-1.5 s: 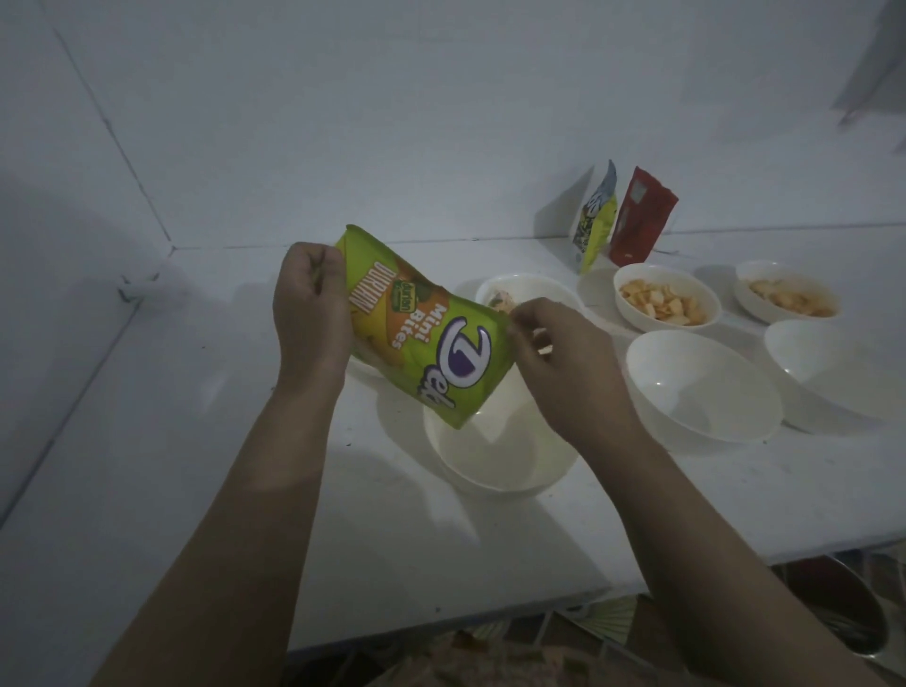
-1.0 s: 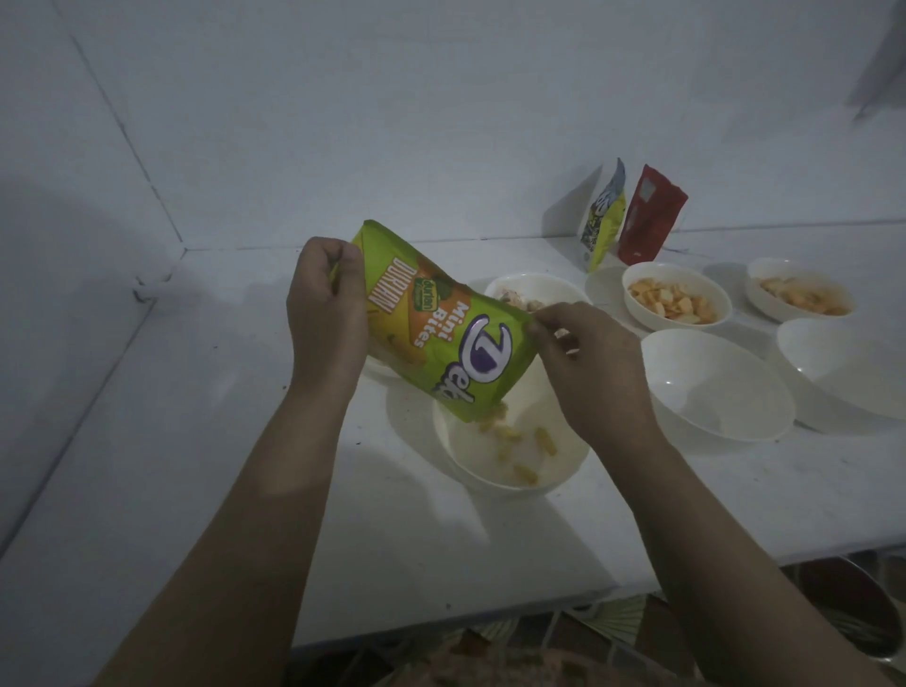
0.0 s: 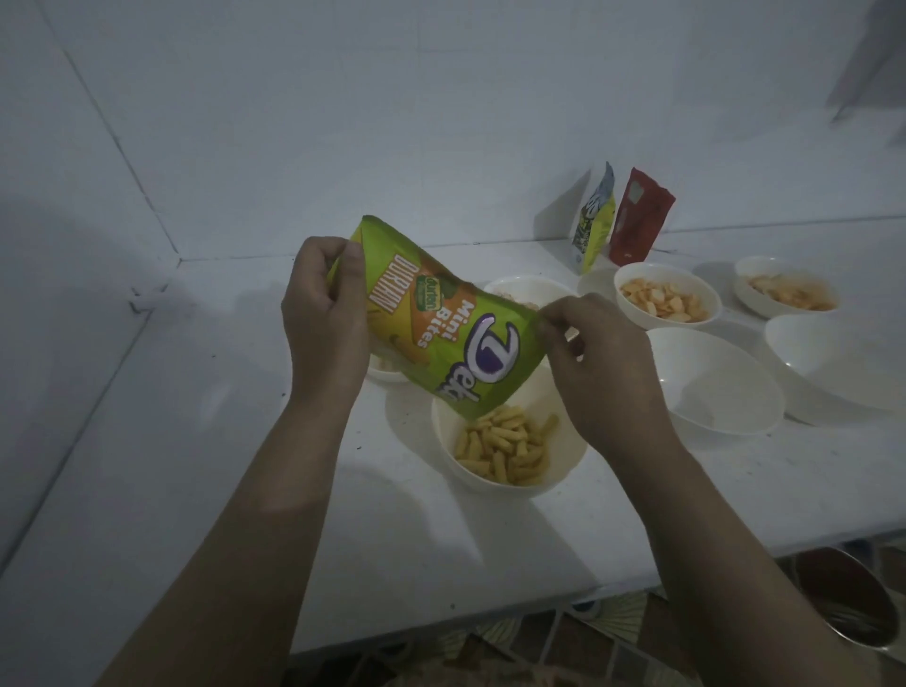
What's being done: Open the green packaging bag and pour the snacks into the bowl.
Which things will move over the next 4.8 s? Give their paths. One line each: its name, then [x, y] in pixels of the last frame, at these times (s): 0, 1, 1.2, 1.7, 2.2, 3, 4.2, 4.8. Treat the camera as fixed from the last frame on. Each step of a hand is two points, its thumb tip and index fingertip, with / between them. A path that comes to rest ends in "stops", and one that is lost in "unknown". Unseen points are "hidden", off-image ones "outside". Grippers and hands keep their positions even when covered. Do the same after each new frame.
green Deka snack bag: [446, 320] [504, 350] [520, 347] [516, 349] [531, 344] [509, 327] outside outside
left hand: [350, 244]/[359, 260] [468, 285]/[431, 251] [492, 275]/[484, 274] [497, 268]/[492, 270] [519, 330]/[498, 295] [461, 271]/[474, 258] outside outside
right hand: [545, 324]/[535, 326] [566, 264]/[551, 279] [615, 279]/[595, 262] [569, 299]/[554, 288] [587, 284]/[582, 280] [522, 313]/[528, 298] outside outside

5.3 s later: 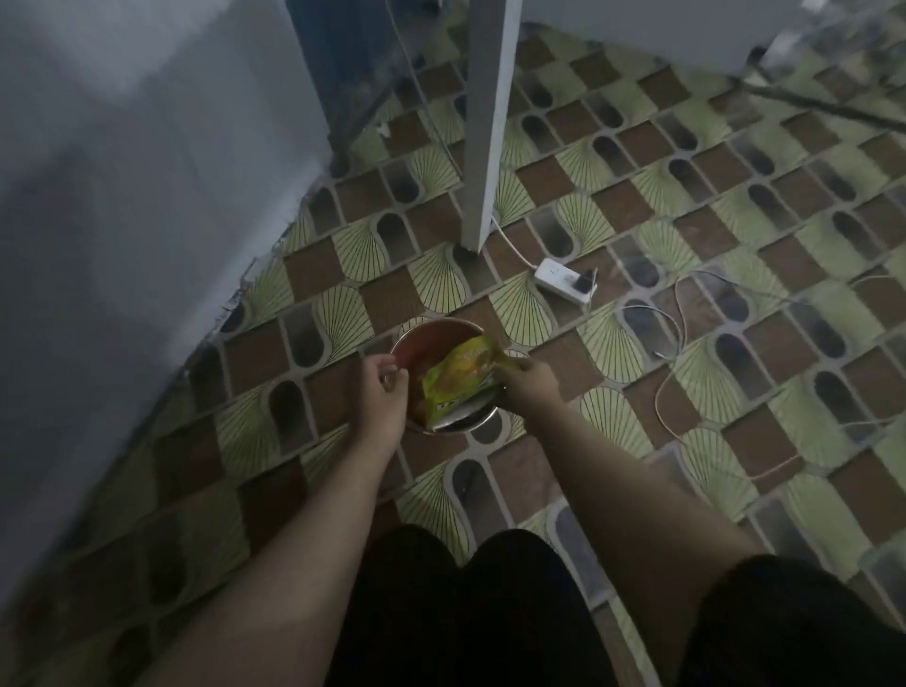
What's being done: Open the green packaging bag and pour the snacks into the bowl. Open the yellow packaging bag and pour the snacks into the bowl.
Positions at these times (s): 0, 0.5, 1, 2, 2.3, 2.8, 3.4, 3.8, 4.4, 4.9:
left hand: [402, 370]/[396, 360] [495, 161]/[495, 125] unknown
right hand: [497, 373]/[496, 376] [654, 186]/[642, 154] unknown

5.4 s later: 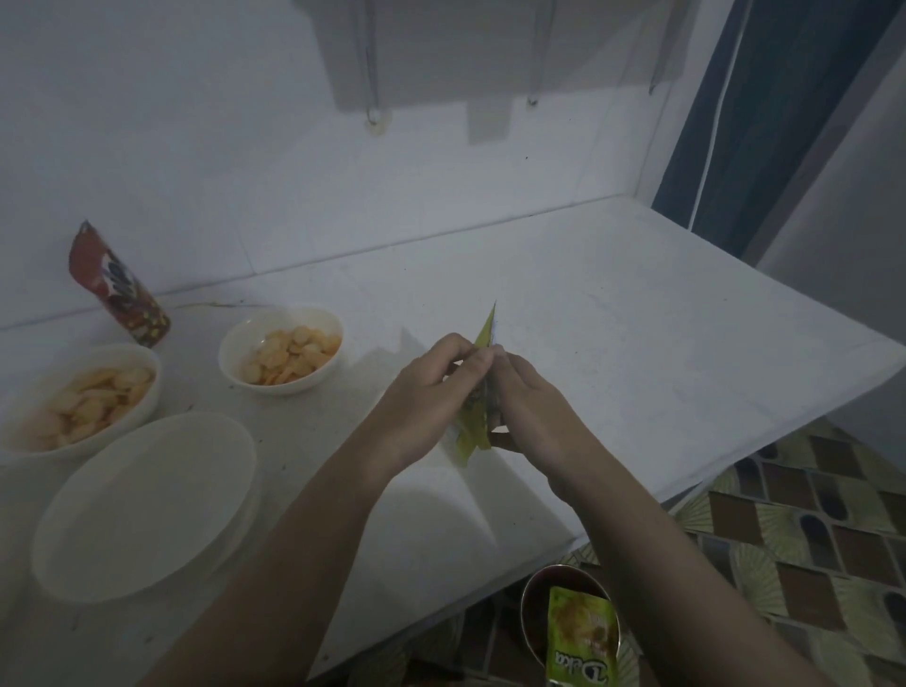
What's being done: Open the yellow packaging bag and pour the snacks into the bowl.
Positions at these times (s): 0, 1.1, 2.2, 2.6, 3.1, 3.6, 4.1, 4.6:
yellow 360 snack bag: [478, 390] [478, 392] [463, 405] [452, 407] [451, 404] [436, 391] [404, 357] outside
left hand: [488, 346]/[483, 380] [469, 356]/[460, 377] [468, 351]/[450, 391] [439, 359]/[430, 388] [438, 355]/[426, 384] [414, 332]/[401, 362] [356, 332]/[350, 343] outside
right hand: [495, 337]/[468, 370] [482, 348]/[497, 379] [466, 359]/[465, 386] [453, 358]/[456, 387] [453, 353]/[465, 373] [458, 352]/[476, 373] [444, 312]/[449, 336] outside/[26, 358]

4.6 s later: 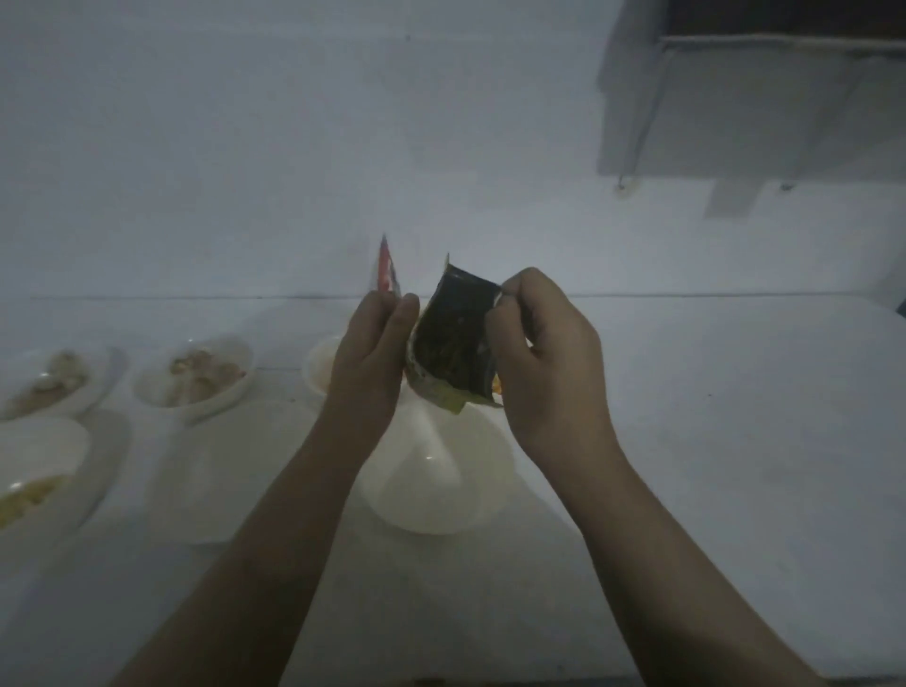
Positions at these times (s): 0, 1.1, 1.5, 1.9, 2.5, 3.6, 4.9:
yellow 360 snack bag: [457, 340] [155, 370] [172, 383] [168, 382] [162, 383] [153, 384] [137, 376]
left hand: [415, 297]/[421, 324] [112, 294]/[136, 325] [121, 292]/[125, 329] [116, 285]/[121, 323] [104, 284]/[112, 321] [80, 279]/[92, 315] [45, 275]/[66, 309]
right hand: [500, 304]/[498, 333] [161, 333]/[164, 343] [220, 372]/[223, 391] [224, 386]/[225, 404] [223, 386]/[232, 398] [233, 396]/[227, 405] [231, 388]/[227, 398]

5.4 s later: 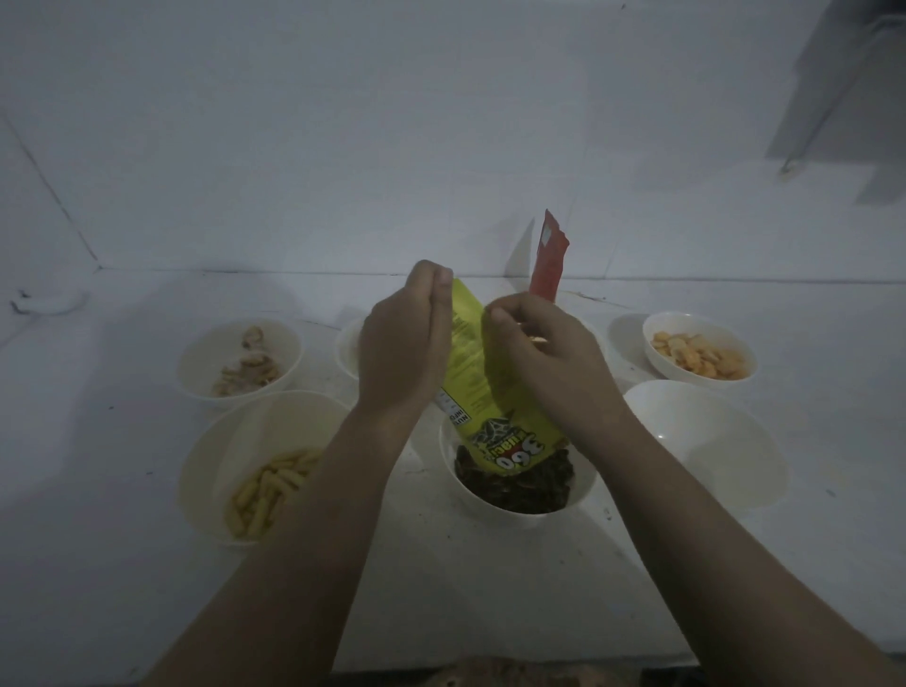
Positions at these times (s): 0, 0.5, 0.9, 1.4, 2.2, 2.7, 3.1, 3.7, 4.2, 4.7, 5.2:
yellow 360 snack bag: [493, 385] [522, 384] [547, 355] [553, 355] [554, 358] [534, 362] [478, 308] [899, 344] hidden outside outside
left hand: [441, 270]/[445, 297] [481, 312]/[469, 302] [518, 281]/[507, 288] [536, 293]/[519, 300] [505, 419]/[518, 380] [499, 296]/[510, 290] [422, 271]/[431, 267] [710, 338]/[693, 379] outside outside outside
right hand: [496, 307]/[479, 317] [568, 311]/[555, 328] [625, 326]/[589, 299] [592, 327]/[580, 304] [608, 291]/[592, 292] [542, 344]/[539, 329] [525, 398]/[527, 384] [863, 413]/[876, 391] outside outside outside

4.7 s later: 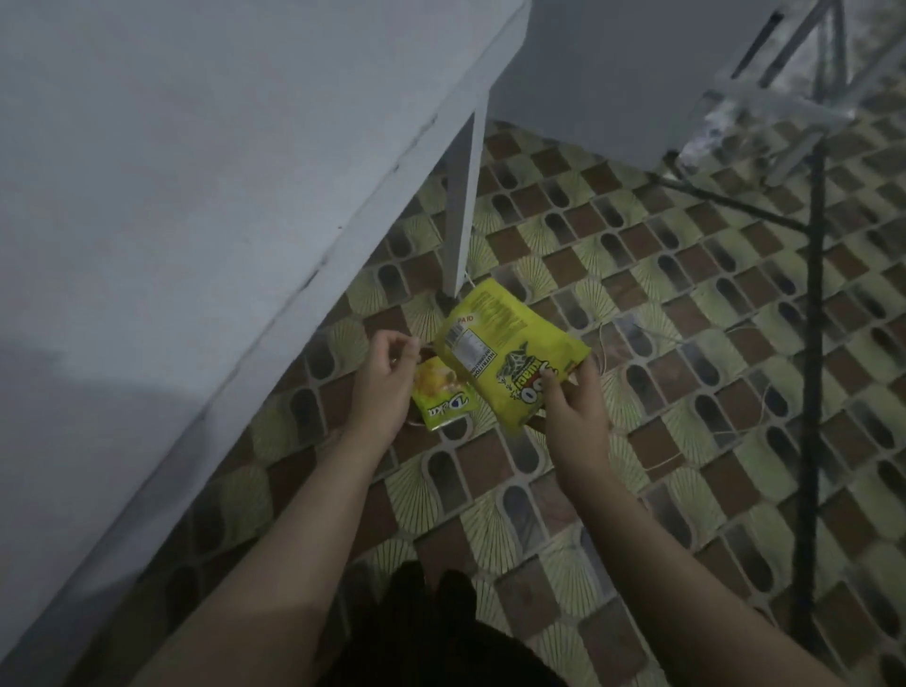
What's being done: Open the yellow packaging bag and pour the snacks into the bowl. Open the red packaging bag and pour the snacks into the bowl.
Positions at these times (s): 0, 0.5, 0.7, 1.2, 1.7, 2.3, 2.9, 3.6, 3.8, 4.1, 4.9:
green Deka snack bag: [442, 392] [442, 392] [425, 376] hidden hidden hidden hidden hidden hidden hidden hidden
yellow 360 snack bag: [507, 351] [445, 392] [421, 391] stops
red snack bag: outside outside outside outside outside outside outside outside outside hidden [18, 129]
left hand: [415, 336]/[417, 346] [388, 381]/[391, 382] [388, 382]/[390, 383] [396, 388]/[398, 390] [372, 340]/[377, 339] unknown
right hand: [546, 366]/[547, 353] [463, 390]/[466, 384] [445, 386]/[448, 383] [443, 385]/[444, 385] [451, 343]/[437, 332] unknown

